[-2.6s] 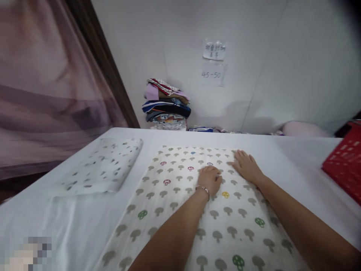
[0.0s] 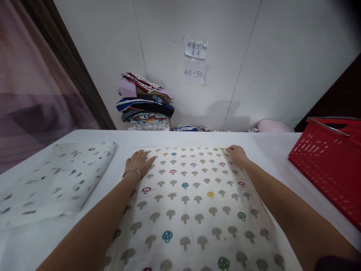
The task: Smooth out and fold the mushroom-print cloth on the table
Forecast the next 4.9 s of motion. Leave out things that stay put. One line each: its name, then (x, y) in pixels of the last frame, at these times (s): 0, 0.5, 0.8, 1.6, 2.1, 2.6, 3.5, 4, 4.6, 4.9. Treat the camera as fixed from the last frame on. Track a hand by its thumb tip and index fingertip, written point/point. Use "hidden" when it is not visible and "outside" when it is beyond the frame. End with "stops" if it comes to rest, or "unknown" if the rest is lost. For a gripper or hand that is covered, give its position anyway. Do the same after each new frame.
white mushroom-print cloth: (189, 205) (189, 204) (189, 204) (189, 205) (189, 201) (187, 208) (186, 231) (187, 236) (184, 226) (182, 228)
right hand: (226, 149)/(227, 152) (229, 148)/(228, 148) (229, 147)/(230, 147) (217, 153)/(219, 147) (222, 163)/(223, 156) outside/(282, 243) outside outside/(312, 270) outside outside

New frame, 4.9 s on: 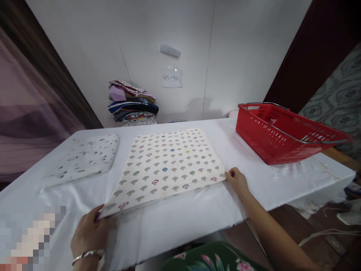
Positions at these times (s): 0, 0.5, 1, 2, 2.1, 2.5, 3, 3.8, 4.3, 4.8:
left hand: (103, 214)/(103, 206) (100, 218)/(105, 210) (111, 208)/(109, 203) (203, 181)/(204, 181) (212, 176)/(213, 177) (219, 168)/(219, 170) (218, 168)/(217, 169) (216, 167)/(217, 170) stops
right hand: (227, 173)/(229, 175) (229, 178)/(228, 174) (227, 177)/(227, 171) (226, 181)/(227, 171) (226, 182)/(226, 171) (227, 185)/(223, 175) (226, 167)/(224, 167) (223, 165)/(221, 168) (222, 166)/(221, 167) (217, 167)/(215, 168)

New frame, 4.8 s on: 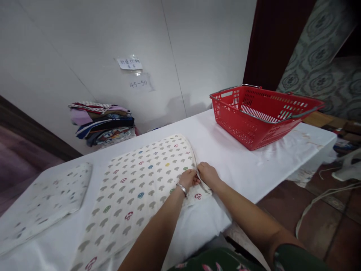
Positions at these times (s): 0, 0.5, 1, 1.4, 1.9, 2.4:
left hand: (196, 172)/(197, 174) (197, 170)/(197, 173) (198, 160)/(197, 166) (197, 164)/(197, 167) (199, 162)/(199, 167) (199, 166)/(201, 168)
right hand: (199, 170)/(198, 172) (204, 168)/(200, 164) (199, 167)/(198, 163) (201, 165)/(203, 165) (202, 162)/(202, 165) (202, 167)/(202, 160)

